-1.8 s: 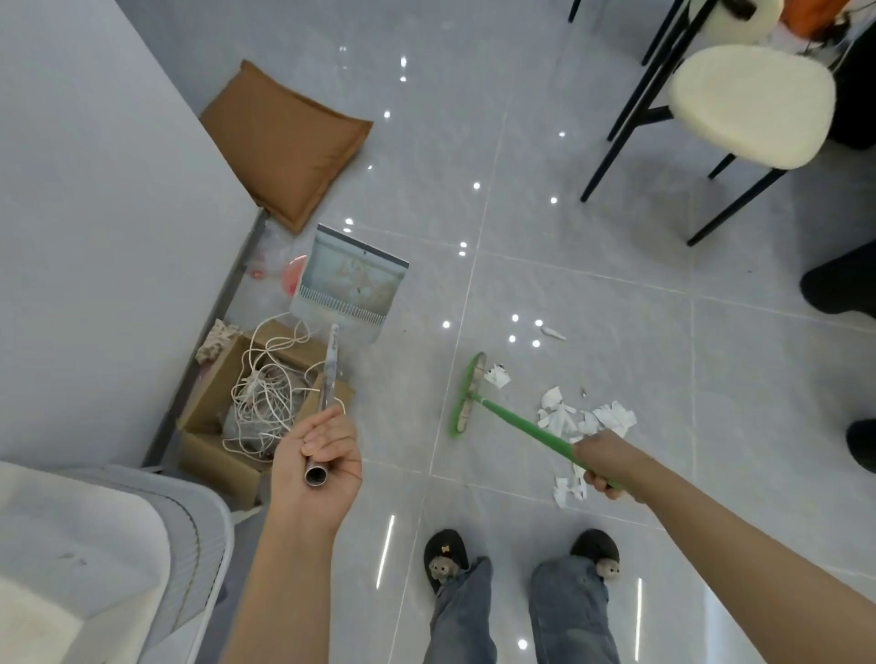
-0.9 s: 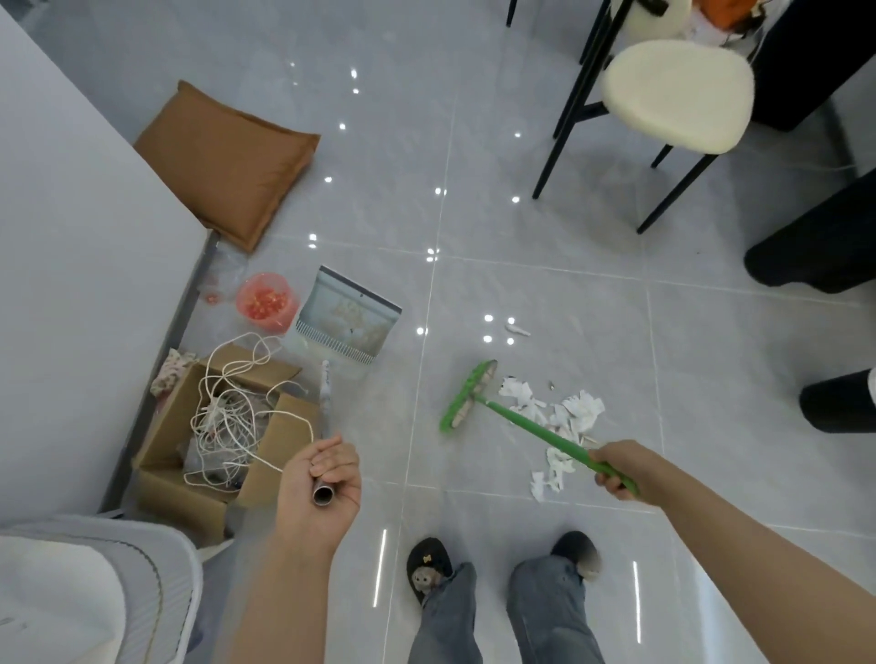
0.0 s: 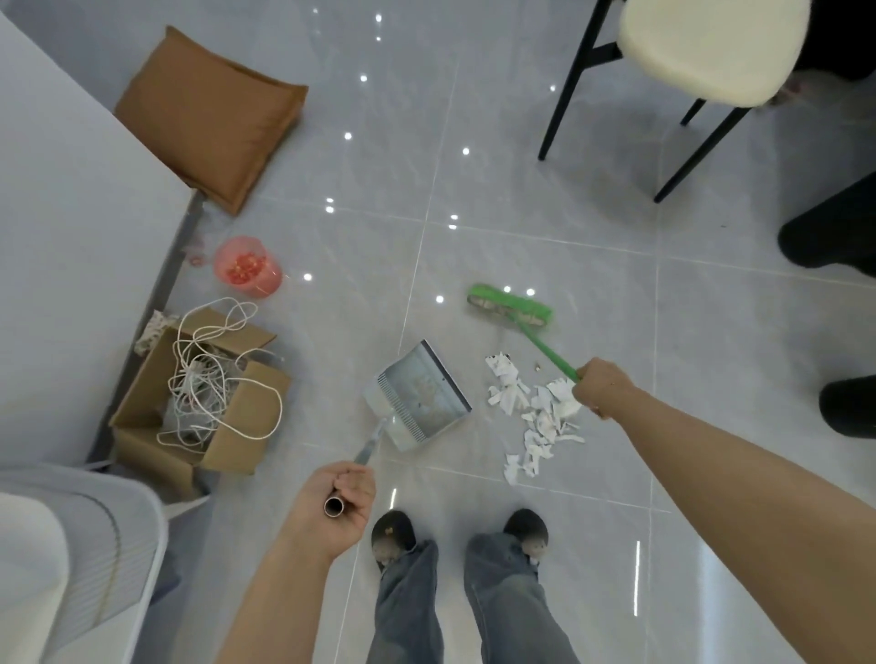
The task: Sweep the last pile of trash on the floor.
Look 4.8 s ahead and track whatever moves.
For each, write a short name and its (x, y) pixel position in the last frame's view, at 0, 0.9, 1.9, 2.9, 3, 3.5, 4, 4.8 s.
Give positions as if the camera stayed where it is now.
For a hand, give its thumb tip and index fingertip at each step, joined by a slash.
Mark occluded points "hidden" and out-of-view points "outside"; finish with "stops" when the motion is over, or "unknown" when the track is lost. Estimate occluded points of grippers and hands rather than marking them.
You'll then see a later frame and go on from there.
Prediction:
green broom: (541, 345) (657, 419) (573, 508) (514, 508) (524, 494) (494, 537) (533, 524) (549, 552)
gray long-handled dustpan: (416, 397) (470, 460) (425, 484) (405, 488) stops
pile of white paper scraps: (535, 411) (535, 411) (535, 411) (423, 478) (424, 484) (415, 498) (414, 488) (414, 488)
left hand: (379, 475)/(360, 461) (381, 490)/(370, 478) (333, 496)/(326, 480) (328, 493)/(318, 470) (329, 496)/(318, 472) (332, 499)/(326, 479) (335, 504)/(325, 482) (329, 498)/(320, 476)
right hand: (585, 390)/(583, 386) (708, 497)/(700, 486) (617, 628)/(601, 593) (577, 621)/(566, 583) (573, 589)/(566, 567) (561, 646)/(553, 612) (571, 626)/(562, 603) (597, 647)/(593, 627)

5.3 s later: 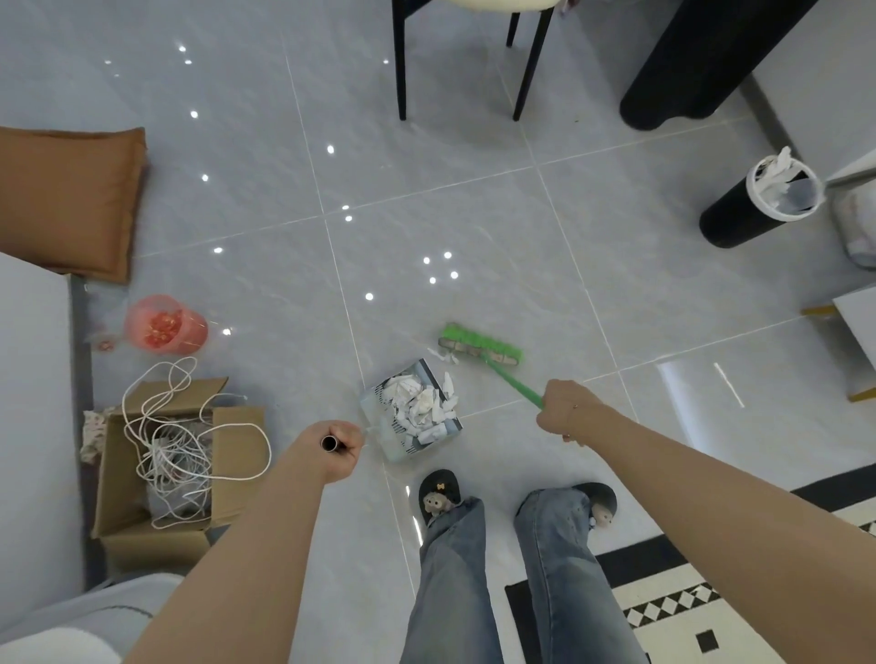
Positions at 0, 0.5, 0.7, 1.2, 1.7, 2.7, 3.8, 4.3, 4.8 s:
green broom: (506, 376) (545, 368) (524, 395) (548, 368) (505, 397) (734, 359) (590, 391) (515, 406) (547, 381)
gray long-handled dustpan: (409, 412) (410, 414) (410, 412) (410, 413) (410, 420) (600, 278) (450, 401) (410, 386) (411, 391)
pile of white paper scraps: (419, 407) (419, 407) (419, 407) (419, 407) (419, 407) (572, 275) (446, 394) (414, 384) (415, 385)
left hand: (347, 448)/(335, 432) (350, 451)/(334, 436) (350, 449)/(340, 431) (352, 448)/(334, 435) (357, 463)/(338, 448) (515, 368)/(513, 350) (344, 487)/(321, 467) (345, 426)/(342, 403) (342, 446)/(334, 430)
right hand: (551, 413)/(552, 412) (613, 405)/(609, 405) (568, 440)/(565, 437) (615, 407)/(607, 407) (598, 442)/(585, 427) (796, 431)/(779, 426) (651, 449)/(645, 456) (548, 456)/(548, 446) (611, 437)/(603, 425)

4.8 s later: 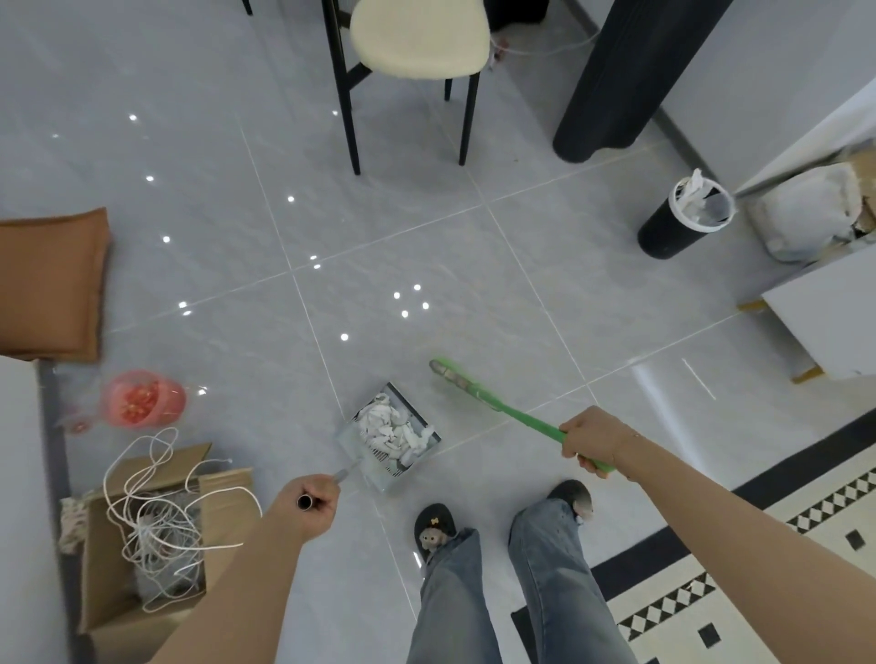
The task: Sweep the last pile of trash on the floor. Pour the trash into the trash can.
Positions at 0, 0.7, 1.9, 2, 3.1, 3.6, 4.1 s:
green broom: (509, 411) (614, 400) outside outside outside outside outside
gray long-handled dustpan: (389, 438) (478, 383) (869, 149) outside outside outside outside
pile of white paper scraps: (393, 430) (443, 375) (688, 217) (701, 202) (757, 151) (759, 165) (740, 183)
left hand: (331, 498)/(322, 485) (406, 455)/(400, 446) (809, 165)/(768, 159) (838, 134)/(787, 135) outside outside outside
right hand: (569, 454)/(563, 443) (671, 455)/(660, 451) outside outside outside outside outside

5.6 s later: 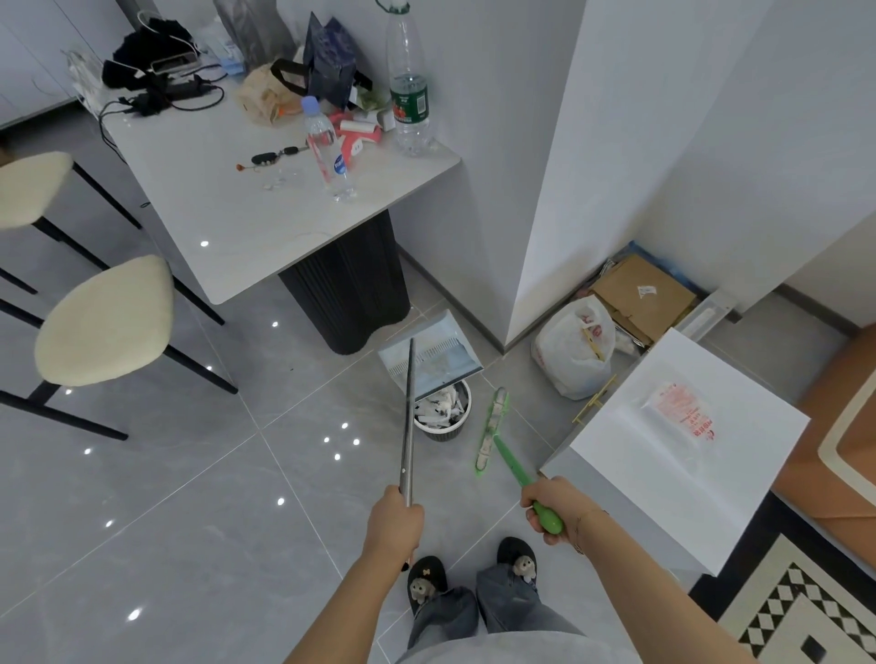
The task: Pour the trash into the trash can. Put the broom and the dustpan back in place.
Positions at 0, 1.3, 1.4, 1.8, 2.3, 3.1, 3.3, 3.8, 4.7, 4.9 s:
green broom: (512, 463) (454, 407) (452, 401) (458, 373) (466, 394) (502, 485) (524, 519) (616, 615) (550, 653) (534, 609)
gray long-handled dustpan: (428, 357) (335, 368) (333, 370) (332, 369) (352, 350) (428, 370) (455, 404) (523, 501) (489, 519) (461, 509)
black trash can with white rim: (441, 411) (441, 411) (441, 411) (441, 411) (441, 411) (469, 436) (490, 474) (535, 531) (547, 521) (547, 521)
pile of white paper scraps: (439, 407) (439, 407) (439, 407) (439, 407) (439, 407) (465, 432) (487, 471) (535, 530) (546, 522) (546, 522)
left hand: (410, 503)/(413, 501) (360, 481)/(358, 477) (357, 479)/(354, 475) (350, 455)/(344, 448) (344, 416)/(342, 408) (386, 422)/(390, 424) (406, 457)/(415, 456) (498, 560)/(507, 555) (469, 558)/(468, 549) (435, 549)/(431, 540)
right hand: (526, 506)/(531, 502) (489, 456)/(482, 449) (488, 446)/(484, 439) (519, 412)/(512, 414) (490, 435)/(489, 428) (513, 514)/(516, 510) (532, 548)/(536, 544) (618, 637)/(629, 638) (598, 656)/outside (566, 635)/(583, 648)

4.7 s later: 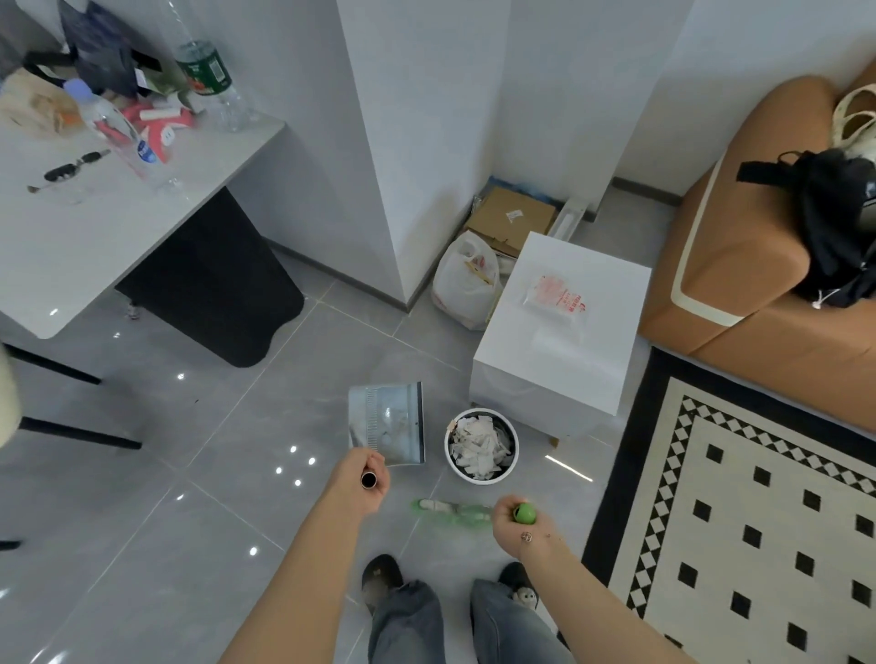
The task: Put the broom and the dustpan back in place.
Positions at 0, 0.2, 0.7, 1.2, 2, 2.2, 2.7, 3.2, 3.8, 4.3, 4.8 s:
green broom: (476, 515) (454, 487) (406, 485) (304, 419) (358, 271) (367, 257) (372, 256) (371, 267) (348, 247) (308, 216) (299, 223)
gray long-handled dustpan: (385, 423) (364, 424) (296, 415) (258, 391) (314, 276) (328, 268) (347, 265) (349, 252) (339, 244) (316, 241) (316, 241)
left hand: (378, 464)/(370, 454) (345, 470)/(333, 460) (271, 463)/(260, 456) (204, 420)/(201, 415) (277, 256)/(282, 253) (292, 237)/(296, 232) (325, 224)/(327, 222) (336, 201)/(335, 196) (331, 173)/(336, 179) (285, 163)/(286, 162) (258, 179)/(266, 182)
right hand: (516, 500)/(525, 503) (486, 495)/(499, 497) (431, 475)/(438, 477) (340, 410)/(341, 404) (370, 289)/(371, 287) (380, 276)/(382, 277) (376, 279)/(370, 272) (365, 284)/(366, 287) (351, 260)/(351, 266) (334, 213)/(332, 213) (324, 213)/(323, 212)

